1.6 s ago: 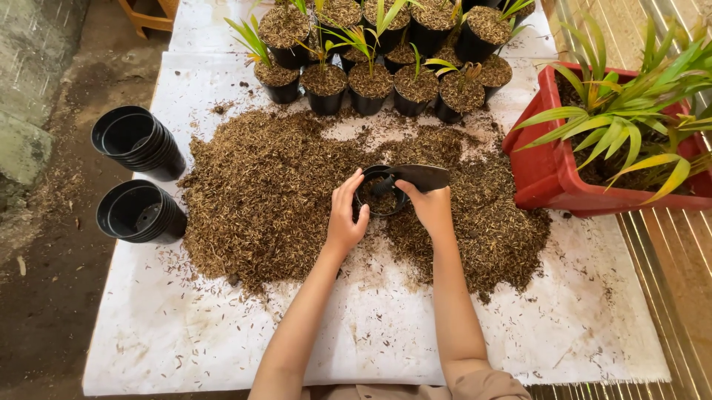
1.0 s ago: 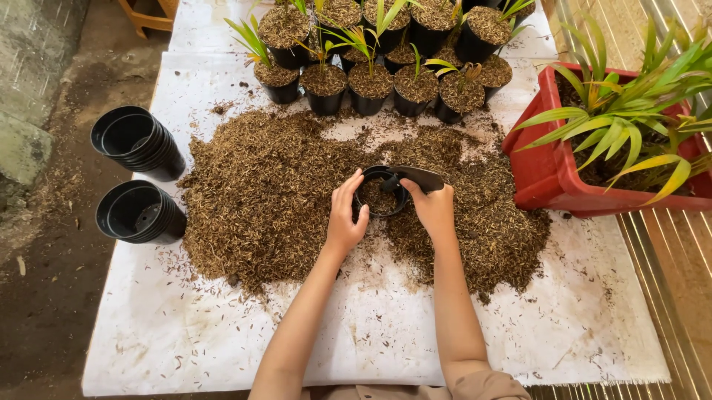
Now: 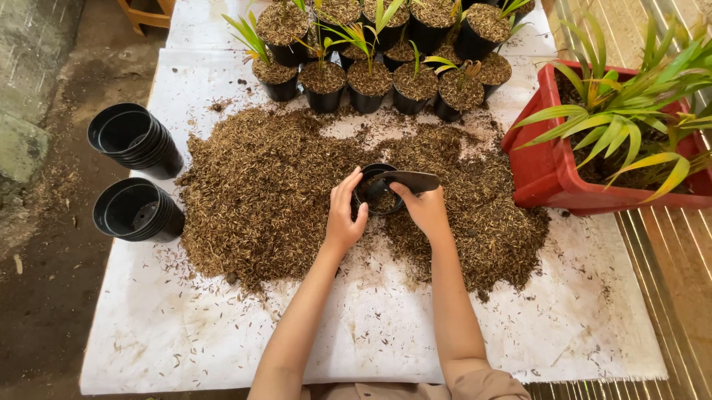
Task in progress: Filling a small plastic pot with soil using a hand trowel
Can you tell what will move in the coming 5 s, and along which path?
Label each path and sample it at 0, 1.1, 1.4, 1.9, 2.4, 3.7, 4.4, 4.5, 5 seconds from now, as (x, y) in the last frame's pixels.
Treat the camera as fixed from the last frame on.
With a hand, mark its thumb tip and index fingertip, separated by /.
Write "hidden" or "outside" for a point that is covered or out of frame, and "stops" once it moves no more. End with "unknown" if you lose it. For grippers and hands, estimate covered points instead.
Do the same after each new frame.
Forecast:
black hand trowel: (402, 180) (407, 181) (411, 182) (409, 177) (409, 177) (431, 149) (468, 163) (472, 163) (483, 159)
right hand: (392, 181)/(394, 178) (397, 182)/(401, 176) (402, 183)/(403, 176) (400, 176)/(401, 172) (403, 175)/(403, 171) (411, 173)/(421, 156) (475, 177)/(467, 167) (487, 173)/(474, 166) (486, 167)/(487, 165)

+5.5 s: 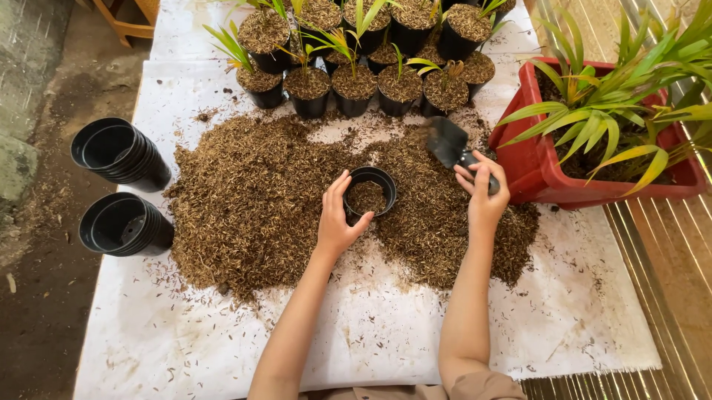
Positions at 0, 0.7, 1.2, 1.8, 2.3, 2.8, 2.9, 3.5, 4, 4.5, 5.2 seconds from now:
black hand trowel: (461, 153) (460, 163) (487, 160) (474, 172) (470, 180) (470, 178) (467, 177) (408, 179) (418, 169) (474, 169) (471, 174)
left hand: (374, 213)/(351, 177) (373, 212)/(351, 178) (364, 203)/(347, 178) stops
right hand: (483, 166)/(470, 169) (486, 171)/(470, 177) (497, 171)/(488, 173) (496, 168)/(482, 176) (496, 175)/(479, 180) (507, 176)/(487, 179) (507, 176)/(487, 178) (435, 175)/(423, 182) (453, 176)/(442, 181) (498, 174)/(487, 176) (502, 177)/(485, 178)

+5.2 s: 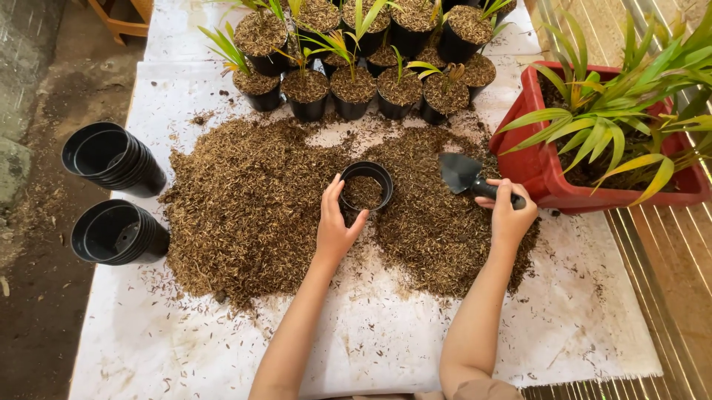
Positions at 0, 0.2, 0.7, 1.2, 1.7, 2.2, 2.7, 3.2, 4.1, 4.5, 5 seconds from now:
black hand trowel: (473, 180) (462, 177) (468, 185) (433, 179) (423, 174) (466, 174) (472, 156) (466, 176) (421, 184) (423, 181) (422, 179)
right hand: (504, 183)/(487, 184) (485, 178)/(473, 180) (511, 179)/(485, 184) (477, 177)/(458, 181) (461, 182)/(448, 186) (492, 185)/(481, 186) (484, 171)/(478, 170) (504, 173)/(485, 181) (468, 176)/(451, 188) (468, 179)/(451, 189) (473, 183)/(455, 191)

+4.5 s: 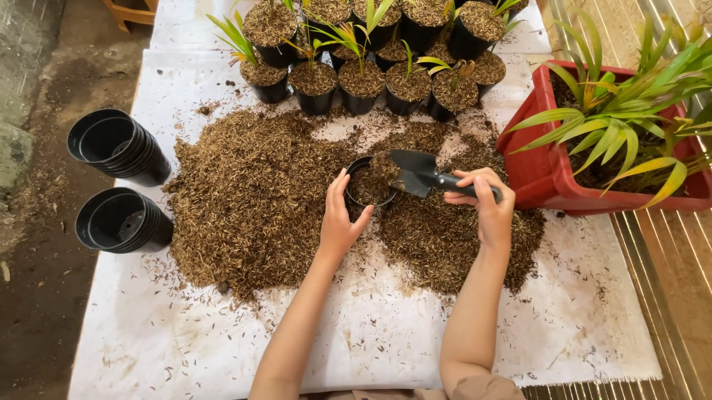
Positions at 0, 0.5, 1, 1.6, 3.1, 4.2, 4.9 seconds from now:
black hand trowel: (431, 178) (430, 176) (452, 168) (481, 165) (460, 177) (443, 168) (433, 168)
right hand: (477, 177)/(459, 187) (482, 181)/(463, 189) (492, 174)/(475, 180) (506, 176)/(491, 177) (511, 172)/(495, 175) (460, 188)/(457, 170) (444, 186)/(452, 175)

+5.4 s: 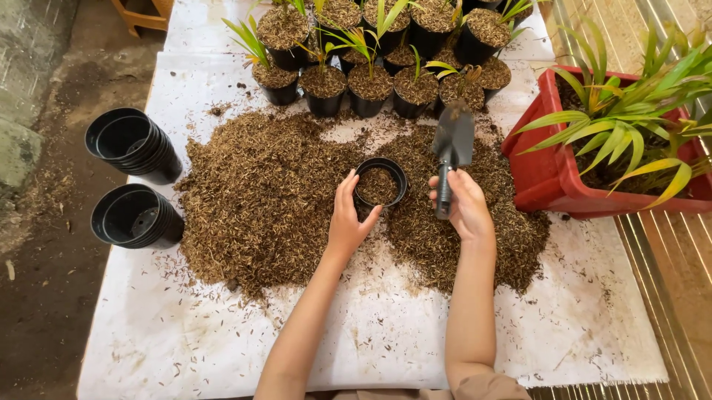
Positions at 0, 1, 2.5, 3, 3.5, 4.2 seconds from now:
black hand trowel: (451, 153) (417, 164) (420, 166) (408, 168) (403, 173) (426, 170)
left hand: (380, 206)/(358, 176) (380, 204)/(359, 175) (381, 205)/(359, 176) (380, 205)/(359, 176) (380, 205)/(359, 176) (362, 199)/(360, 177)
right hand: (449, 175)/(442, 168) (406, 168)/(411, 166) (409, 161)/(409, 152) (399, 161)/(396, 151) (389, 168)/(384, 160) (411, 167)/(412, 158)

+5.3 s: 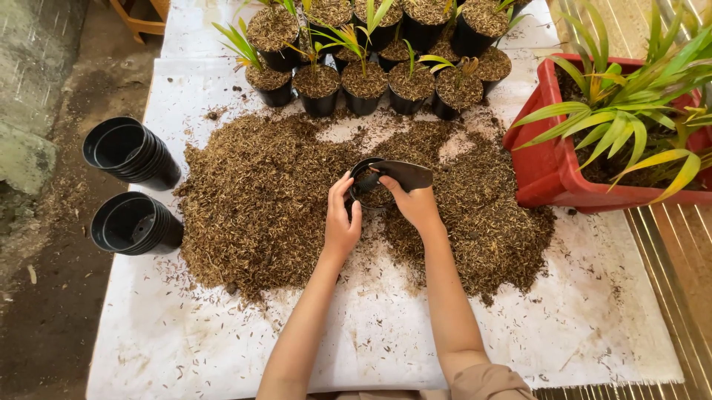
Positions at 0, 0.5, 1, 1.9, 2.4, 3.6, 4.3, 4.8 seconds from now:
black hand trowel: (395, 176) (418, 173) (419, 170) (393, 174) (383, 181) (406, 151) (468, 148) (479, 153)
right hand: (384, 176)/(382, 168) (403, 173)/(400, 164) (407, 164)/(402, 158) (385, 167)/(378, 161) (373, 177)/(367, 172) (390, 175)/(402, 151) (477, 172)/(467, 160) (487, 162)/(495, 152)

